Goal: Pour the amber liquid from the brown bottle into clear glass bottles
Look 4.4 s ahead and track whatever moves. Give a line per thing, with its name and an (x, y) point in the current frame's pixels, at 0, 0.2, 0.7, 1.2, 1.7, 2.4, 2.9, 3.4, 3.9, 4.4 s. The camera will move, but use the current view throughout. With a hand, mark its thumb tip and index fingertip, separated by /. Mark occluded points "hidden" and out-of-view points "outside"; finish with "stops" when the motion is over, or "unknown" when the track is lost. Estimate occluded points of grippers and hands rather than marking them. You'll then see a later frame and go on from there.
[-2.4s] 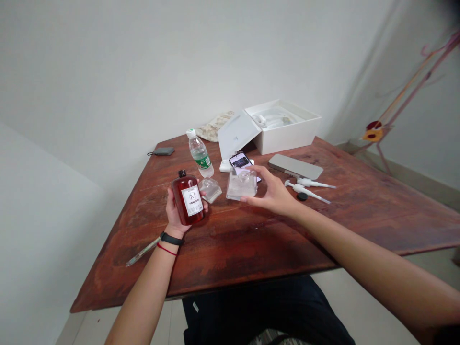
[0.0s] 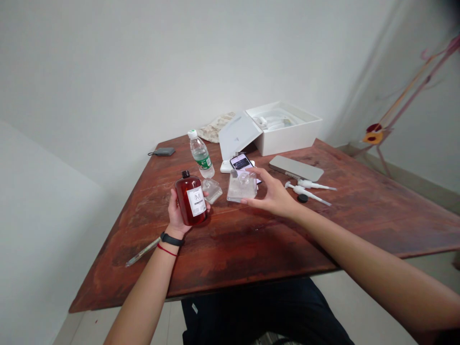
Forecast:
brown bottle with white label: (191, 200) (192, 200) (192, 200) (193, 200) (201, 201) (197, 201) (206, 203) (213, 204) (220, 207) (218, 206)
clear square bottle: (241, 188) (241, 188) (241, 188) (241, 188) (239, 190) (245, 191) (251, 185) (258, 179) (259, 184) (254, 187)
left hand: (173, 184)/(200, 184) (173, 184)/(200, 184) (175, 184)/(200, 184) (177, 186)/(202, 186) (193, 201)/(201, 187) (184, 192)/(203, 187) (205, 204)/(209, 185) (218, 209)/(214, 188) (230, 222)/(221, 194) (228, 220)/(219, 192)

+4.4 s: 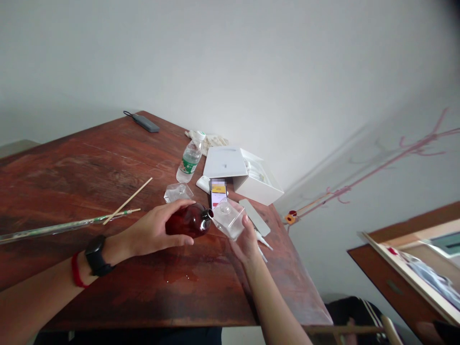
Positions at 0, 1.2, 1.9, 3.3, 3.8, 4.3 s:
left hand: (192, 241)/(196, 205) (195, 245)/(196, 207) (195, 248)/(196, 207) (194, 241)/(193, 203) (197, 249)/(197, 209) (197, 253)/(199, 209)
right hand: (243, 214)/(228, 203) (242, 227)/(233, 208) (243, 226)/(234, 211) (236, 208)/(230, 196) (243, 213)/(231, 202) (243, 218)/(236, 201)

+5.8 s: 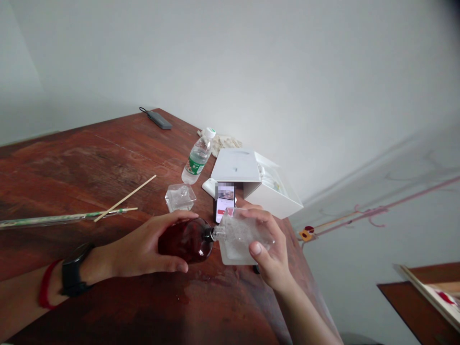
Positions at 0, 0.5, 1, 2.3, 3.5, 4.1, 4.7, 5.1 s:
left hand: (190, 275)/(201, 221) (190, 273)/(200, 221) (190, 274)/(201, 221) (187, 281)/(200, 222) stops
right hand: (248, 246)/(241, 217) (248, 246)/(241, 218) (248, 247)/(240, 218) (249, 255)/(242, 222) (238, 265)/(240, 224) stops

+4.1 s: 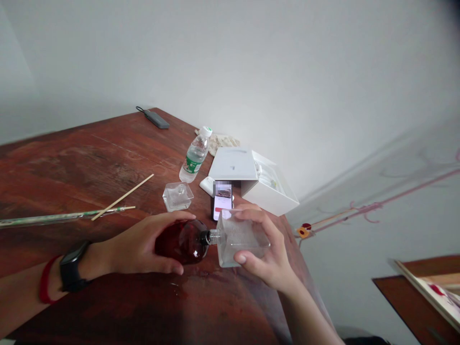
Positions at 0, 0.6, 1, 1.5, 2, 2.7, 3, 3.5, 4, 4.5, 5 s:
right hand: (235, 261)/(236, 220) (235, 258)/(235, 219) (234, 259)/(234, 220) (234, 262)/(235, 220) (233, 266)/(235, 222) (232, 270)/(235, 224) stops

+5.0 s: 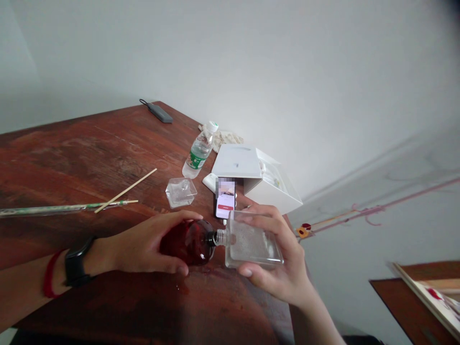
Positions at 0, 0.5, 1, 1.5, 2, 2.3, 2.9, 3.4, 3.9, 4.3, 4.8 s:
right hand: (238, 272)/(243, 223) (237, 274)/(243, 224) (237, 275)/(243, 224) (237, 276)/(243, 225) (235, 275)/(240, 223) (235, 275)/(239, 223) (231, 274)/(235, 222) (230, 276)/(234, 222) (228, 277)/(233, 222) (226, 279)/(231, 223) (224, 278)/(230, 223)

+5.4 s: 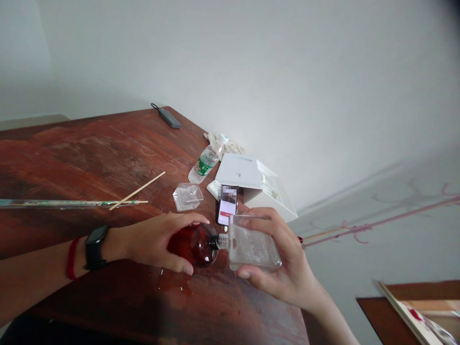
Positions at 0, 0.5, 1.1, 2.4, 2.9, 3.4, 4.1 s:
right hand: (233, 276)/(239, 227) (233, 278)/(238, 228) (233, 278)/(236, 226) (231, 278)/(234, 226) (230, 279)/(234, 227) (228, 278)/(231, 226) (225, 280)/(228, 226)

